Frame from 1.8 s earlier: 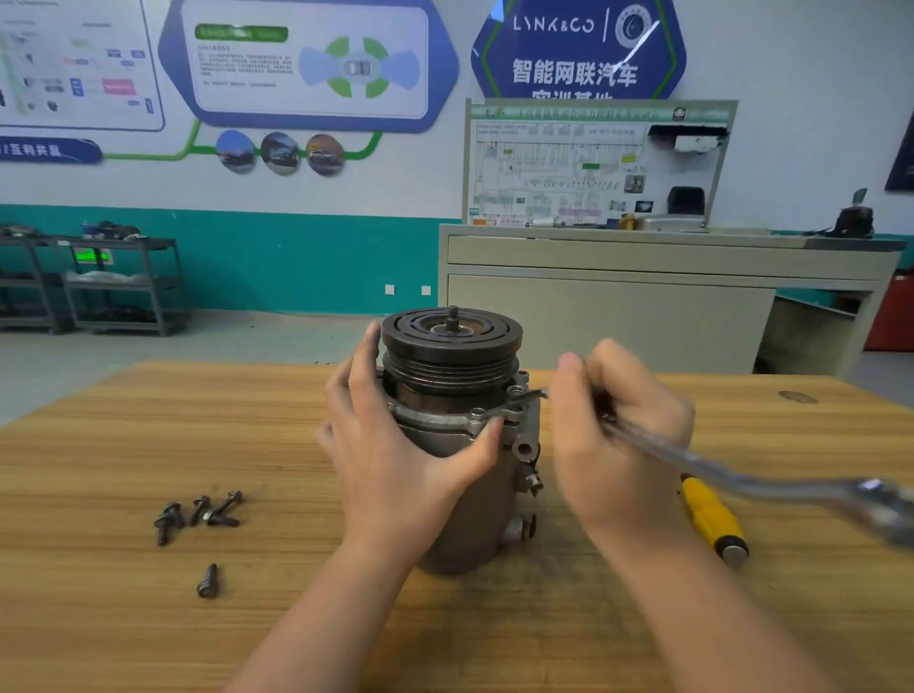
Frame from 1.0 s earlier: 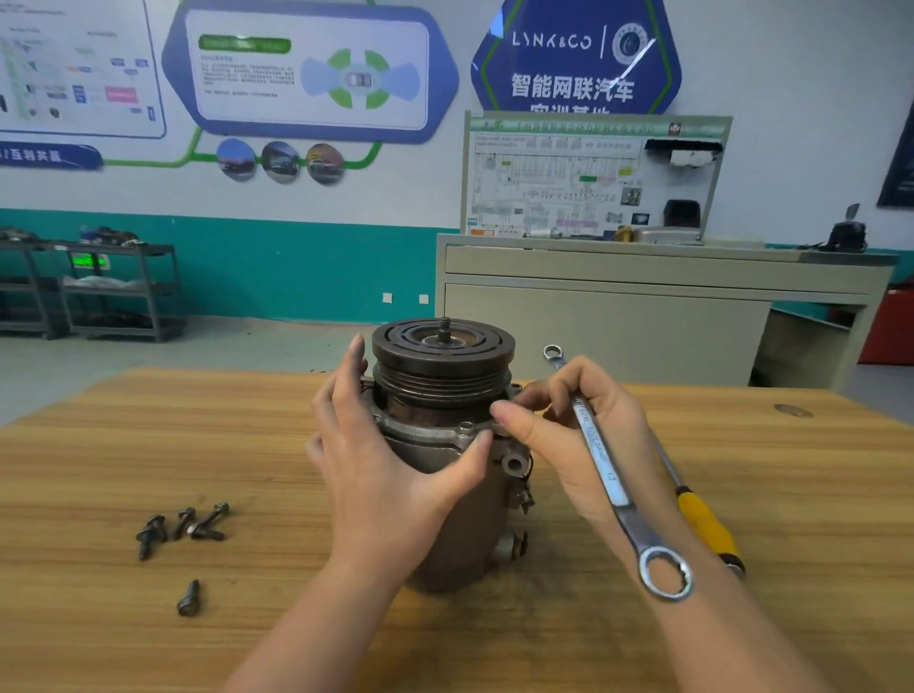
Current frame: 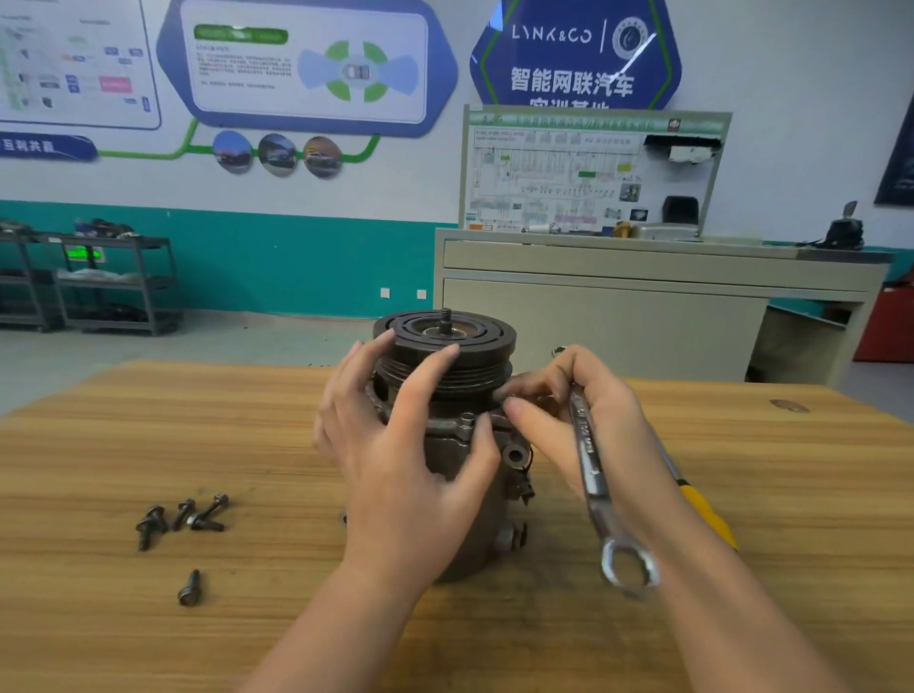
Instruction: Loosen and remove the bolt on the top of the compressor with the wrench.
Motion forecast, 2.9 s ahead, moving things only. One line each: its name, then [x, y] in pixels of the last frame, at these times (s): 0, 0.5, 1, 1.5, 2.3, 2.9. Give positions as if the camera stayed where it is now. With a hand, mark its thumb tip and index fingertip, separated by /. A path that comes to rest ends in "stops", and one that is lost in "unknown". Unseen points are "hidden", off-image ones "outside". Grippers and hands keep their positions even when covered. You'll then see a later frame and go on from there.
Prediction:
silver offset ring wrench: [590, 454] [567, 450] [565, 453] [571, 457] [571, 456] [665, 468]
dark flange bolt: [504, 402] [504, 393] [504, 392] [501, 393] [502, 392] [366, 348]
left hand: [483, 415]/[453, 343] [495, 424]/[461, 329] [488, 425]/[471, 334] [490, 427]/[483, 345] [502, 436]/[498, 358] [370, 346]/[380, 355]
right hand: [498, 405]/[555, 403] [499, 401]/[561, 401] [495, 401]/[561, 400] [494, 399]/[556, 400] [490, 397]/[559, 400] [600, 331]/[568, 359]

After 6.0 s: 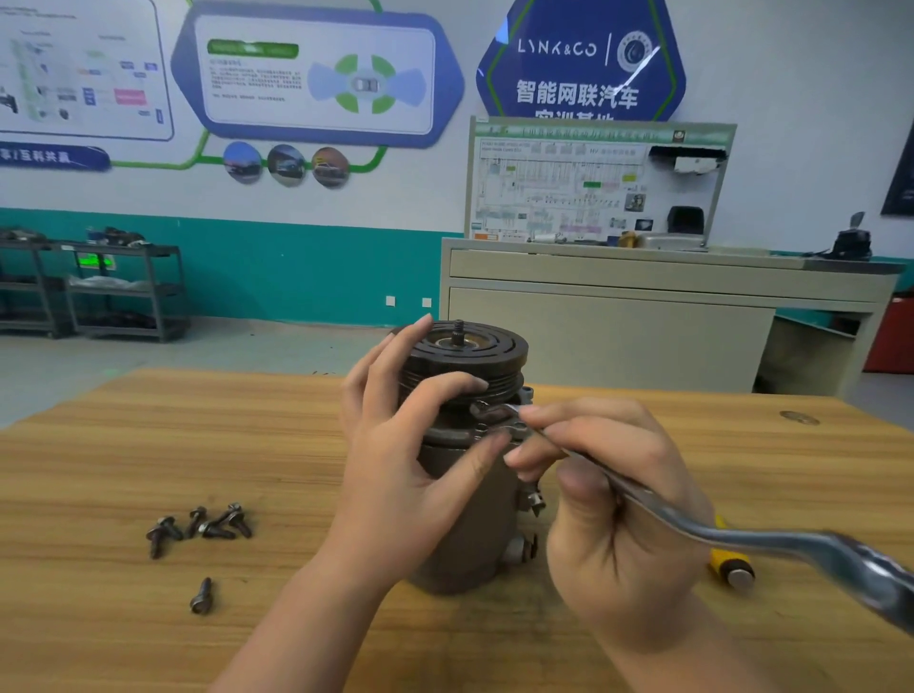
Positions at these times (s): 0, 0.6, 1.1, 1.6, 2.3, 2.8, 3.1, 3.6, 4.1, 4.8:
silver offset ring wrench: hidden hidden [678, 474] [583, 383] [682, 487] [591, 402] [680, 364] [654, 425] [482, 493] [672, 362]
metal compressor with pulley: [456, 454] [448, 456] [454, 455] [455, 456] [451, 456] [441, 468] stops
left hand: [506, 430]/[494, 383] [494, 413]/[475, 413] [509, 433]/[504, 418] [504, 429]/[498, 411] [381, 379]/[405, 369] [346, 405]/[361, 387] [350, 398]/[346, 374] [353, 399]/[345, 373] stops

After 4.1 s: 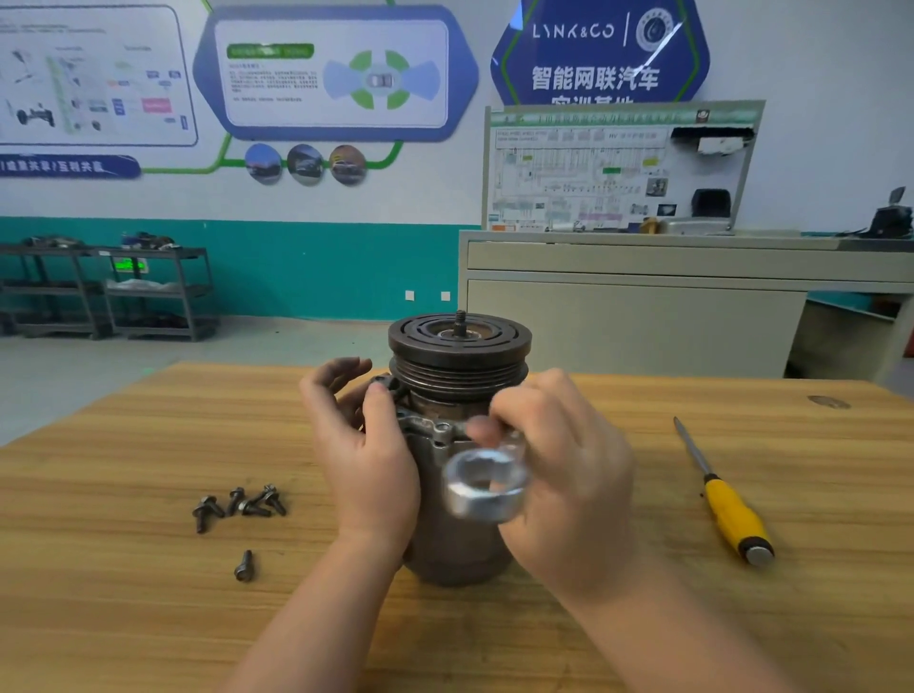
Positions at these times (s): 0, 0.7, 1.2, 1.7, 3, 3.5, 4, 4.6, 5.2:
silver offset ring wrench: [497, 460] [684, 341] [696, 400] [684, 351] [659, 430] [626, 369] [679, 424] [689, 355] [700, 390]
left hand: [375, 384]/[360, 359] [377, 382]/[362, 360] [376, 383]/[363, 361] [378, 381]/[372, 362] [379, 372]/[380, 356] stops
right hand: [494, 401]/[500, 411] [677, 323]/[654, 338] [696, 361]/[647, 390] [695, 322]/[663, 338] [580, 379]/[561, 384] [642, 349]/[622, 356] [609, 381]/[574, 395] [698, 326]/[665, 341] [682, 347]/[634, 374]

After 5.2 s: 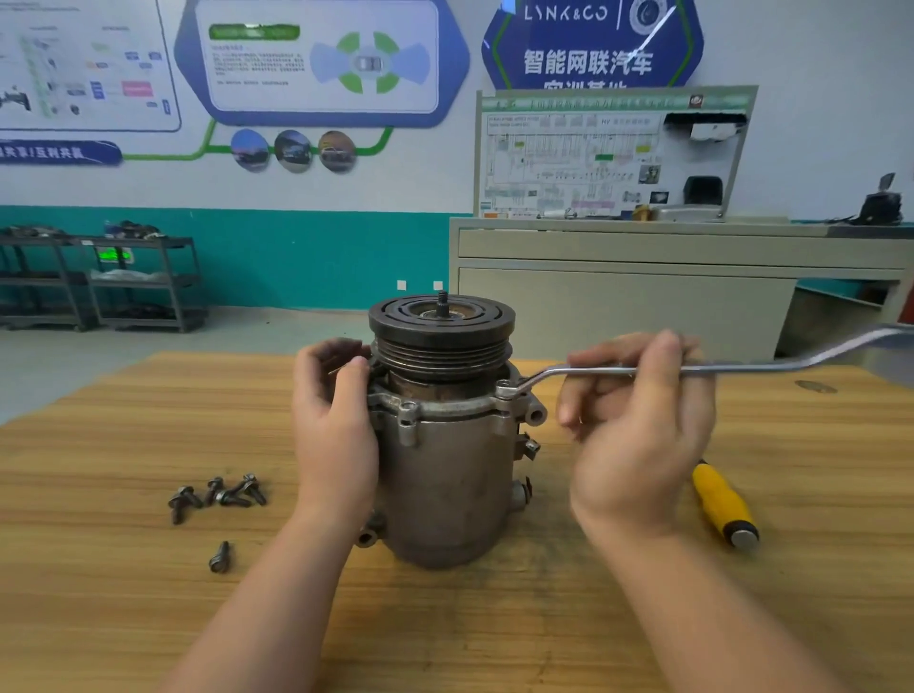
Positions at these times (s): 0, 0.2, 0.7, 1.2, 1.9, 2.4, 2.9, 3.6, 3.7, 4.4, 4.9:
silver offset ring wrench: [685, 370] [631, 349] [656, 404] [588, 355] [634, 352] [490, 452] [555, 350] [574, 285] [481, 346] [533, 335] [656, 277]
right hand: [668, 326]/[618, 355] [656, 325]/[627, 338] [572, 350]/[548, 364] [594, 330]/[577, 339] [599, 322]/[576, 355] [448, 385]/[462, 402] [550, 333]/[548, 339] [482, 297]/[485, 334] [445, 338]/[471, 363] [524, 305]/[524, 321] [603, 265]/[588, 286]

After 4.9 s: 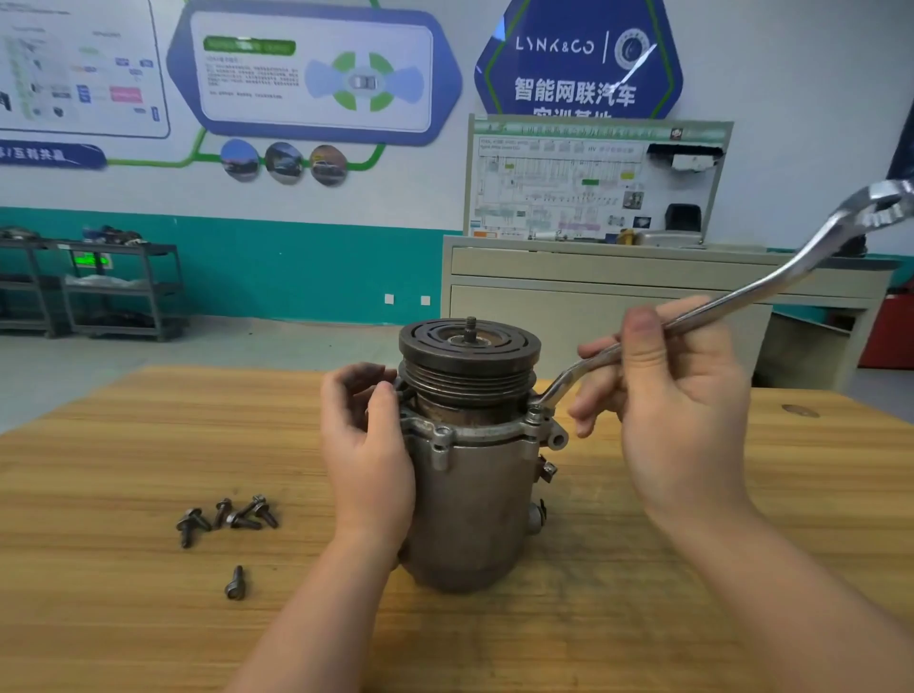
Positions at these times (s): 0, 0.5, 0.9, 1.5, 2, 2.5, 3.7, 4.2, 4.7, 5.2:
silver offset ring wrench: [693, 317] [696, 418] [577, 347] [600, 303] [668, 378] [702, 328] [653, 356] [643, 432] [569, 369] [707, 348]
right hand: [642, 304]/[625, 322] [693, 374]/[643, 401] [578, 320]/[579, 336] [519, 332]/[519, 360] [667, 348]/[620, 372] [676, 305]/[658, 326] [664, 338]/[639, 343] [569, 384]/[550, 398] [576, 345]/[557, 352] [694, 320]/[668, 343]

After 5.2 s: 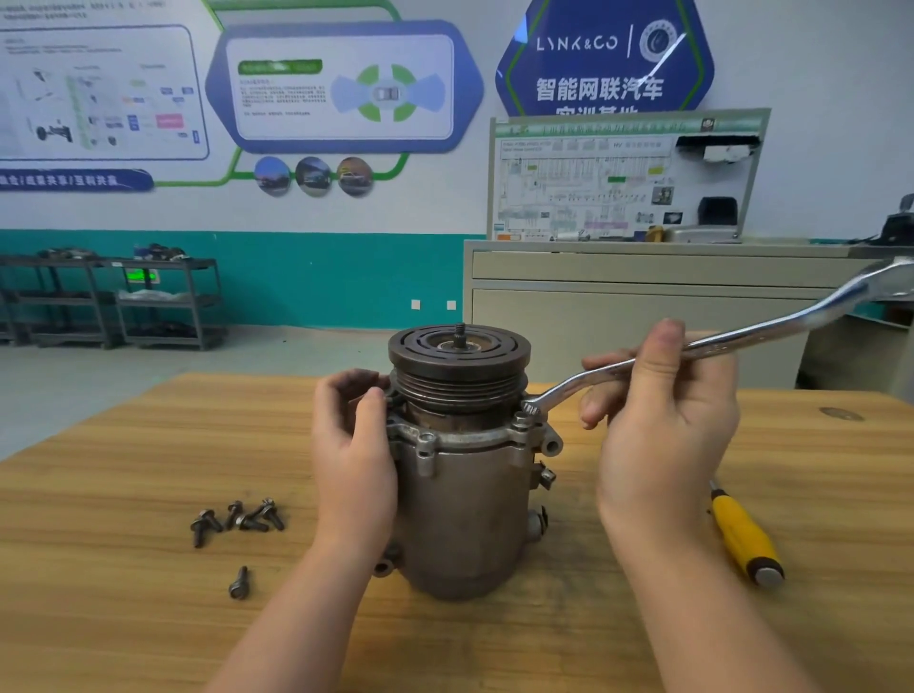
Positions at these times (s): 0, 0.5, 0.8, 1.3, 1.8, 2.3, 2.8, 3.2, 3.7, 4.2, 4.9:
silver offset ring wrench: [693, 350] [695, 412] [592, 385] [684, 357] [643, 395] [687, 389] [673, 352] [636, 459] [579, 494] [639, 367] [549, 469]
right hand: [679, 320]/[652, 345] [664, 366]/[612, 387] [594, 358]/[576, 368] [639, 325]/[619, 353] [555, 364]/[542, 377] [670, 354]/[625, 366] [665, 329]/[638, 347] [567, 389]/[545, 394] [524, 416]/[511, 419] [652, 344]/[624, 349] [512, 398]/[510, 414]

